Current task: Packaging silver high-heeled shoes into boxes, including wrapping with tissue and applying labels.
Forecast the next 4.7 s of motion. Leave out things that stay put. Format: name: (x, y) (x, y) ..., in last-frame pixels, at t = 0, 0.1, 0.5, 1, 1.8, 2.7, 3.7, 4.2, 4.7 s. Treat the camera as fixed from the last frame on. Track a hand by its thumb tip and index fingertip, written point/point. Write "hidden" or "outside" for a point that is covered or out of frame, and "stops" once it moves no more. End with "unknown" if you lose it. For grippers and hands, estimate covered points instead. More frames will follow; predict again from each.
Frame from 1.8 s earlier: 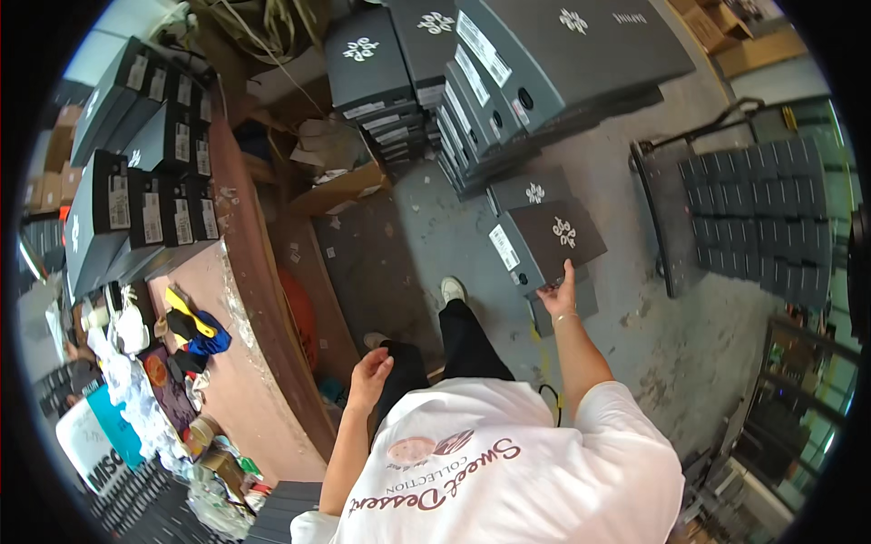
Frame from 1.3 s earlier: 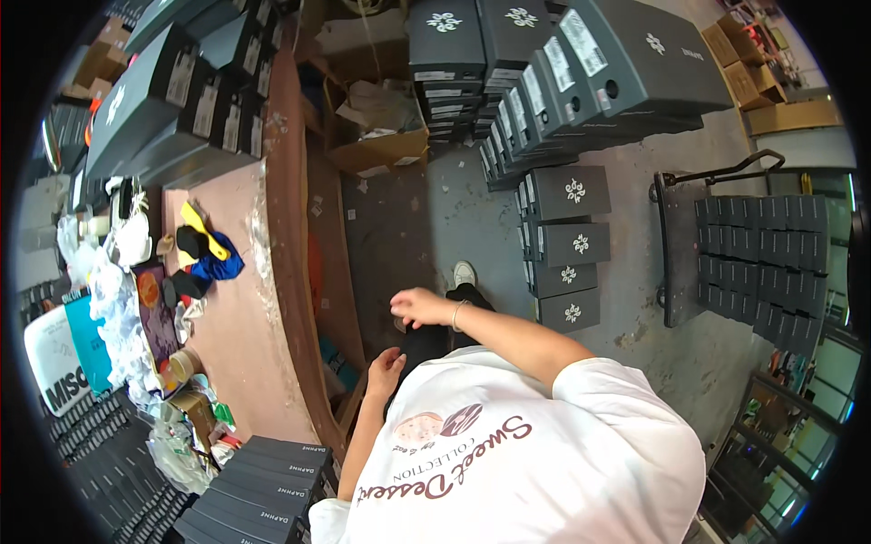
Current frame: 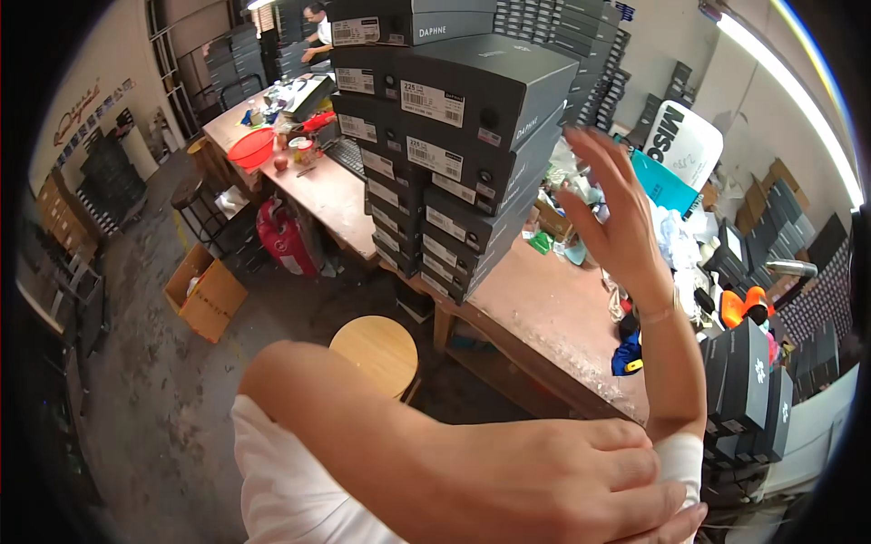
dark gray shoebox base: (476, 98) (476, 98) (468, 93) (608, 289) (581, 330) (591, 322) (591, 322) (598, 319) (617, 301)
dark gray shoebox lid: (497, 57) (497, 57) (484, 51) (637, 283) (587, 323) (561, 258) stops
ribbed white wrapping sheet: hidden hidden hidden hidden hidden (642, 283) (621, 261) (630, 291) (637, 272)
left hand: (635, 529)/(686, 518) outside/(642, 543) (388, 368)/(413, 343) (537, 275)/(569, 281) (561, 303)/(560, 313) (594, 332)/(597, 331) (563, 296)/(559, 280) (574, 322)/(569, 304) (577, 300)/(577, 295)
right hand: (565, 193)/(574, 140) (530, 133)/(534, 69) (523, 120)/(510, 59) (668, 373)/(686, 345) (599, 350)/(594, 359) (600, 342)/(605, 334) (594, 330)/(600, 315) (610, 366)/(605, 364) (618, 345)/(631, 340)

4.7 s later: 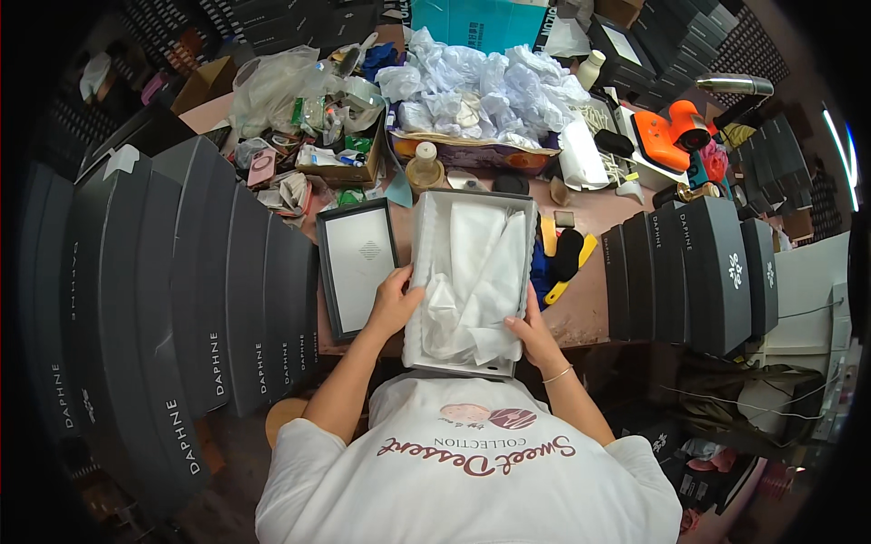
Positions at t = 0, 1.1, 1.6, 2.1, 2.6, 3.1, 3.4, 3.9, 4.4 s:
dark gray shoebox base: (470, 282) (458, 258) stops
ribbed white wrapping sheet: (470, 276) (482, 245) stops
silver high-heeled shoe: hidden hidden hidden hidden (464, 260) (428, 282) (434, 282) (430, 293) (423, 290)
white fabric shoe bag: (493, 286) (460, 274) (430, 259) (424, 263) (359, 238) (358, 247) stops
crumpled tissue wad: hidden hidden hidden hidden (464, 260) (433, 292) (449, 296) hidden hidden
left hand: (420, 287)/(419, 269) (428, 260)/(432, 252) (391, 234)/(423, 229) (369, 230)/(394, 222) (382, 268)/(361, 230) (407, 274)/(436, 275) (436, 306)/(440, 284) (433, 322)/(427, 284) (431, 321)/(422, 286)
right hand: (506, 320)/(524, 279) (489, 271)/(502, 284) (500, 297)/(501, 282) (443, 322)/(435, 289) (481, 297)/(470, 303) (452, 307)/(458, 296) (473, 329)/(466, 312) (442, 296)/(441, 280) (445, 309)/(439, 301)

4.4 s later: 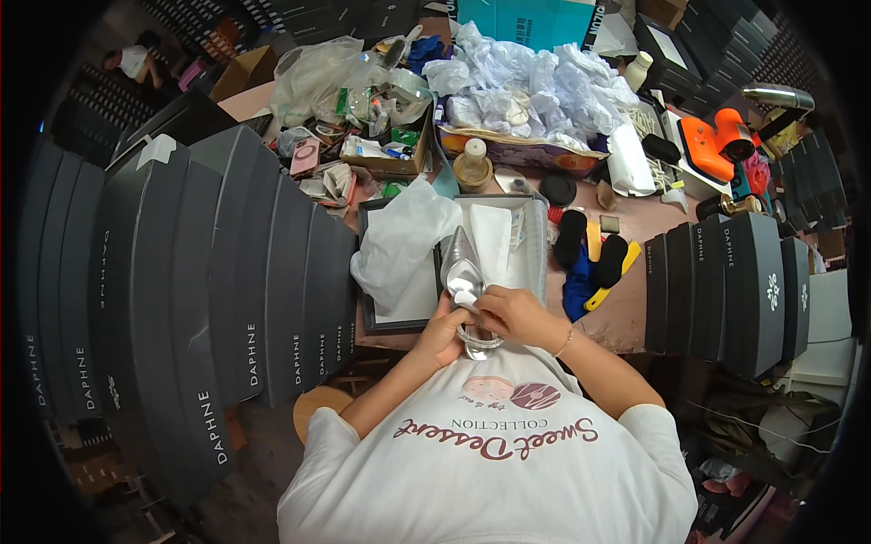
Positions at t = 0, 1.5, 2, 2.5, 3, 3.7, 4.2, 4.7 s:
silver high-heeled shoe: (467, 288) (476, 288) (459, 276) (489, 281) (497, 294) (392, 252) (384, 236) (384, 236)
white fabric shoe bag: (491, 242) (491, 242) (491, 242) (491, 242) (491, 242) (491, 242) (488, 249) (469, 257)
left hand: (473, 320)/(466, 284) (480, 318)/(471, 284) (453, 272)/(464, 275) (478, 310)/(482, 273) (486, 320)/(490, 288) (398, 261)/(380, 242) (444, 275)/(438, 257) (416, 230)/(442, 221)
right hand: (488, 310)/(483, 302) (478, 295)/(475, 287) (505, 295)/(506, 292) (475, 292)/(477, 277) (488, 291)/(518, 237) (470, 270)/(492, 234) (491, 270)/(492, 251) (537, 271)/(532, 253)

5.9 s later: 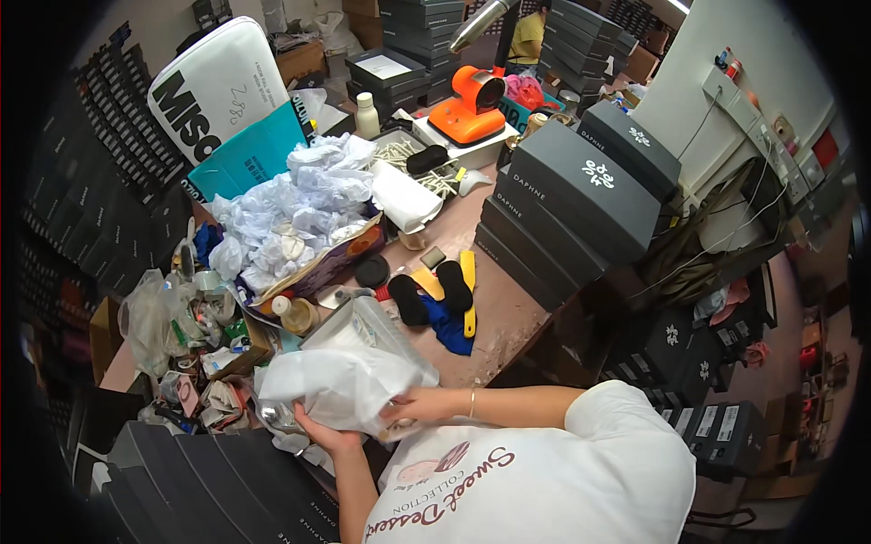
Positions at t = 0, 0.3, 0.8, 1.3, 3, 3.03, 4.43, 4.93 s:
silver high-heeled shoe: (275, 412) (275, 412) (275, 412) (275, 412) (275, 412) (275, 412) (315, 421) (329, 394)
silver high-heeled shoe: (392, 415) (396, 386) (341, 358) (373, 398) (376, 379) (373, 378) (372, 363) (379, 351)
white fabric shoe bag: (333, 388) (282, 377) (330, 413) stops
crumpled tissue wad: hidden hidden (350, 362) (373, 402) hidden hidden hidden hidden
left hand: (293, 405)/(305, 381) (239, 403)/(246, 382) (331, 376)/(353, 358) (390, 424)/(391, 404) (398, 412)/(394, 398) (399, 412)/(395, 399) (350, 430)/(331, 432) (337, 425)/(351, 404)
right hand: (387, 418)/(373, 408) (410, 394)/(390, 376) (381, 387)/(362, 356) (419, 434)/(408, 426) (371, 380)/(355, 345) (368, 379)/(354, 345) (400, 388)/(375, 372) (409, 374)/(385, 369)

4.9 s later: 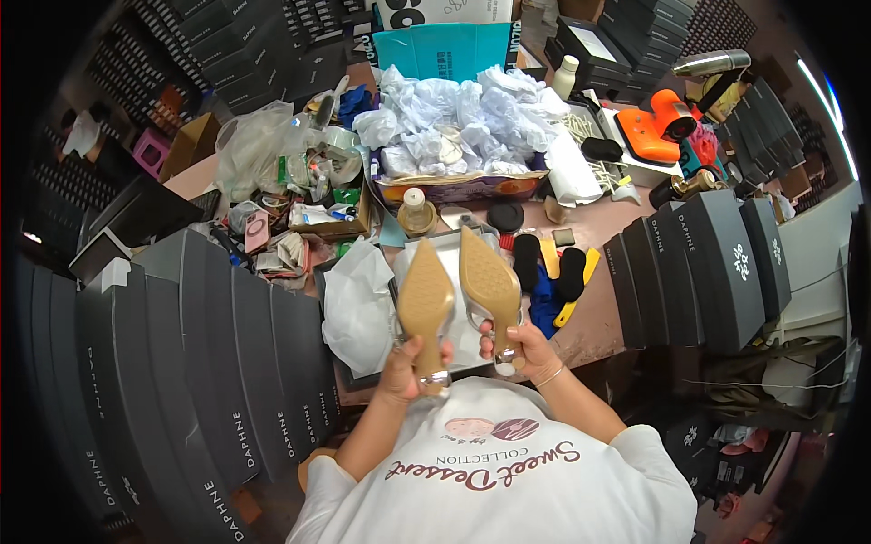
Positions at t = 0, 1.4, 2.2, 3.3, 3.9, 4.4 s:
silver high-heeled shoe: (426, 307) (477, 338) (441, 342) (410, 338) (405, 360) (411, 355)
silver high-heeled shoe: (491, 294) (432, 292) stops
tan rubber cleaning block: (550, 257) (541, 240) (547, 257) stops
yellowish crepe eraser pad: (555, 209) hidden (464, 297) (405, 191) (411, 200) (512, 199)
clear bottle with white cap: (415, 209) (415, 209) (415, 209) (408, 209) (410, 212) (458, 200)
left hand: (412, 339)/(433, 326) (457, 309)/(478, 307) (434, 305)/(461, 302) (407, 317)/(433, 307) (394, 335)/(418, 317) (401, 319)/(432, 314)
right hand: (510, 331)/(488, 313) (535, 250)/(539, 250) (473, 345)/(474, 325) (434, 218)/(407, 195) (423, 216)/(405, 193) (498, 198)/(509, 180)

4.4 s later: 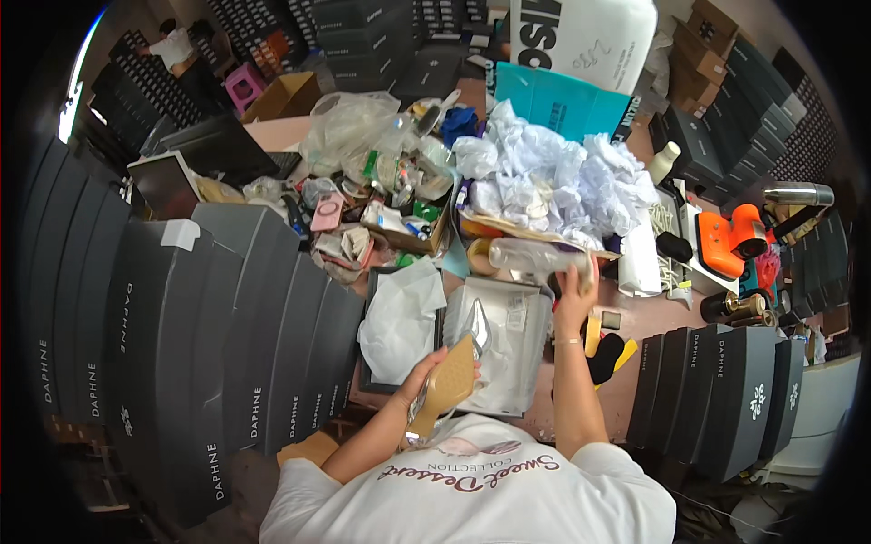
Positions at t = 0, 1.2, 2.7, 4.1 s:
silver high-heeled shoe: (442, 388) (449, 414) (449, 398) (429, 333)
silver high-heeled shoe: (478, 332) (478, 332) (478, 332) (482, 392)
yellowish crepe eraser pad: (585, 276) (464, 370) (441, 430) (508, 305)
clear bottle with white cap: (536, 257) (507, 265) stops
left hand: (443, 349)/(472, 353) (444, 358)/(474, 362) (438, 358)/(474, 354) (454, 406)/(456, 414)
right hand: (572, 268)/(587, 253) (450, 423)/(447, 414) (451, 421)/(455, 416) (512, 296)/(502, 296)

